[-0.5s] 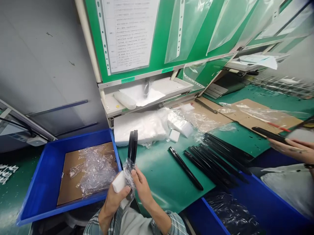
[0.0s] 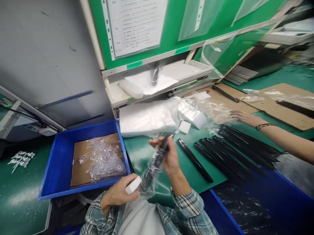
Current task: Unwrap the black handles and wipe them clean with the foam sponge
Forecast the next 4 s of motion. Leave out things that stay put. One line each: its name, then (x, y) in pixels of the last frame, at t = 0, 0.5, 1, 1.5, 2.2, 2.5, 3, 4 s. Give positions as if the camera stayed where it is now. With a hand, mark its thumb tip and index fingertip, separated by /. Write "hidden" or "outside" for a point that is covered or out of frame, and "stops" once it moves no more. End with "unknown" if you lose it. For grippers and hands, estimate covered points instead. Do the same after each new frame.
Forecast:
glossy black handle: (155, 164) (178, 159) (168, 159) (167, 150) (165, 152) (165, 150) (165, 151) (170, 154)
white foam sponge: (133, 185) (138, 182) (144, 177) (143, 176) (152, 185) (153, 182) (151, 186) (152, 196)
right hand: (170, 136)/(160, 139) (207, 135)/(196, 142) (186, 135)/(177, 139) (172, 140)/(165, 135) (170, 140)/(163, 138) (174, 138)/(165, 137) (172, 139)/(164, 138) (176, 141)/(170, 137)

